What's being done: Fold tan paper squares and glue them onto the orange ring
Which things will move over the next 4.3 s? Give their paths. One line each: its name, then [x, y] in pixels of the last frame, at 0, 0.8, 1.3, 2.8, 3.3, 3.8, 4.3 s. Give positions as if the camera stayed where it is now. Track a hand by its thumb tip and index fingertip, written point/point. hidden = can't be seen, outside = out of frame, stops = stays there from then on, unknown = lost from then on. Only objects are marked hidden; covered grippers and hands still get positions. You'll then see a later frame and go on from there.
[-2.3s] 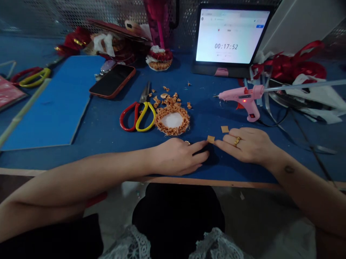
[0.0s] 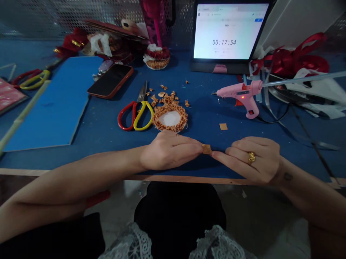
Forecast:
small tan paper square: [207, 149] [206, 146] [207, 146] [205, 145] [202, 141] [198, 137] [195, 132]
left hand: [198, 154]/[204, 151] [199, 152]/[202, 150] [199, 150]/[202, 148] [197, 146]/[204, 144] [191, 146]/[200, 143] [185, 137]/[192, 133] [190, 136]/[193, 135]
right hand: [228, 160]/[217, 155] [211, 146]/[208, 144] [212, 145]/[208, 143] [211, 148]/[206, 148] [205, 147]/[201, 146] [197, 138]/[195, 138] [201, 137]/[198, 136]

